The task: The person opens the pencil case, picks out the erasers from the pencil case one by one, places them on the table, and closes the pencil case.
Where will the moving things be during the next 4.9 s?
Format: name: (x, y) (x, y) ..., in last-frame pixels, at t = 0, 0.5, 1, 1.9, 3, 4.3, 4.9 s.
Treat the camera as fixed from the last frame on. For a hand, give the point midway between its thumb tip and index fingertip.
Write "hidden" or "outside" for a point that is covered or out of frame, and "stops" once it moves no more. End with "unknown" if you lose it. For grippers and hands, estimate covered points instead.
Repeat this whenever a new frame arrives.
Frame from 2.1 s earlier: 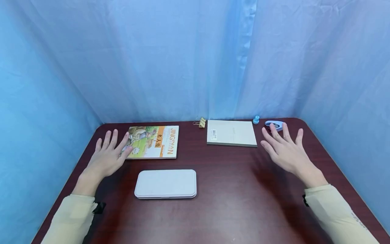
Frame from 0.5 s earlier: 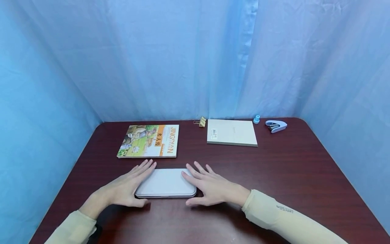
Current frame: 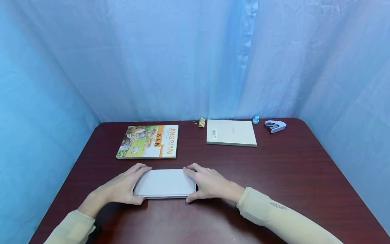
white pencil case: (165, 183) (164, 183) (165, 183) (165, 183) (165, 181) (167, 172) (166, 172)
left hand: (153, 181) (151, 183) (152, 184) (152, 183) (151, 178) (145, 170) (146, 168)
right hand: (188, 182) (189, 180) (189, 182) (189, 180) (187, 167) (197, 151) (198, 157)

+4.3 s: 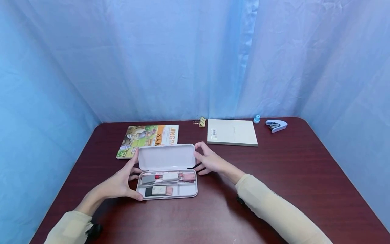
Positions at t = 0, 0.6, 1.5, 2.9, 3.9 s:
right hand: (197, 151) (199, 157) (193, 177) (191, 178) (194, 176)

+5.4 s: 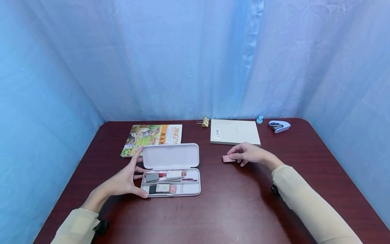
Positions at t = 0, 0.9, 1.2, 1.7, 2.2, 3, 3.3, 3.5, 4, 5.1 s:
right hand: (231, 156) (231, 154) (231, 154) (226, 151) (198, 166) (181, 174) (181, 174) (181, 174) (181, 176) (187, 174)

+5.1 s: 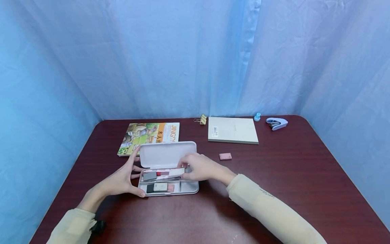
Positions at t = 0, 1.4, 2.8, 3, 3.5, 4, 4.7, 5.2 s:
white eraser: (177, 172) (246, 154) stops
right hand: (185, 172) (252, 154) (252, 154) (251, 150) (223, 151) (175, 167) (156, 175) (156, 177)

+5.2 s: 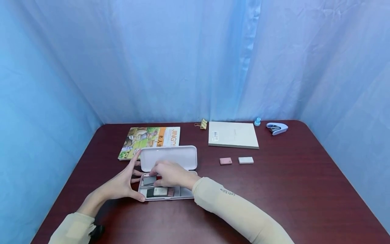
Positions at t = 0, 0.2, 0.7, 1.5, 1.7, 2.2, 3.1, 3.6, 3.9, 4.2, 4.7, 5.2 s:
gray eraser: (149, 180) (149, 181) (149, 181) (150, 181) (150, 181) (156, 180) (198, 168) (236, 159) (253, 158) (261, 158) stops
right hand: (156, 181) (156, 181) (157, 180) (158, 181) (158, 181) (164, 179) (206, 168) (243, 159) (260, 158) (267, 158) stops

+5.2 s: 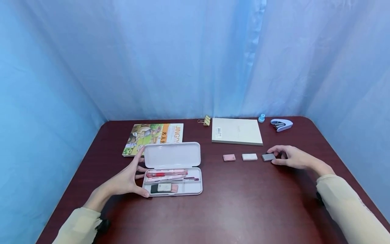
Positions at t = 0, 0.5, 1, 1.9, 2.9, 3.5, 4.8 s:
right hand: (272, 157) (271, 153) (242, 151) (180, 179) (171, 189) stops

